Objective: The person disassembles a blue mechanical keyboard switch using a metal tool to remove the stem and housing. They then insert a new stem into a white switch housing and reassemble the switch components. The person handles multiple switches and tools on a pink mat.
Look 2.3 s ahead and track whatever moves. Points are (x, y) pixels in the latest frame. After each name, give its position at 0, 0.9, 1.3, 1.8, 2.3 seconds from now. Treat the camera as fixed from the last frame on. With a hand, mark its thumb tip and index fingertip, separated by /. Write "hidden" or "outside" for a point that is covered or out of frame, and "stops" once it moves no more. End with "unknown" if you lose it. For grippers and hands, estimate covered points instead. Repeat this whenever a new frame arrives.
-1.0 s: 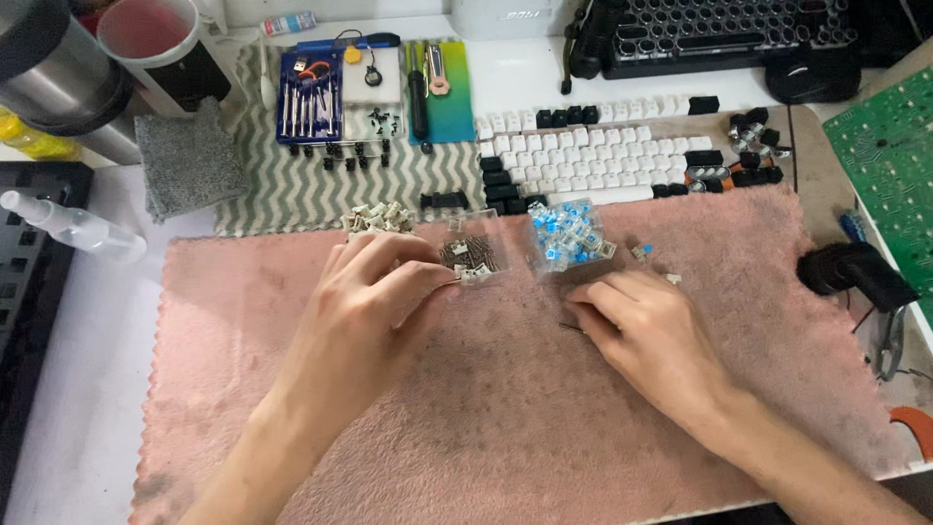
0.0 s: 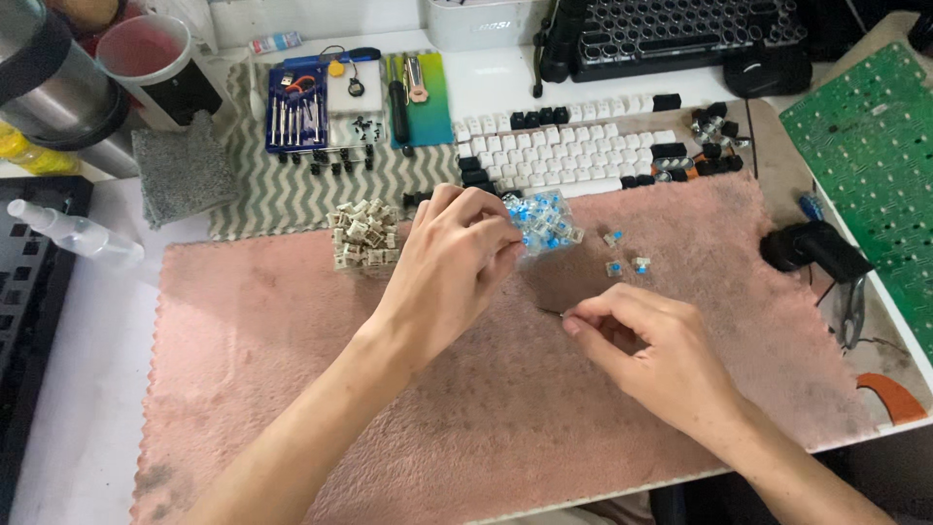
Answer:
blue switch stem: hidden (473, 265) (434, 342) (430, 336) (432, 324)
clear switch top housing: (567, 315) (559, 330) (491, 330) (484, 326) hidden
left hand: (516, 249)/(517, 240) (456, 276)/(452, 276) (417, 363)/(403, 357) (430, 358)/(402, 353) (430, 335)/(432, 313)
right hand: (572, 327)/(573, 328) (564, 346)/(563, 340) (496, 345)/(499, 324) (502, 298)/(483, 297) (473, 310)/(459, 307)

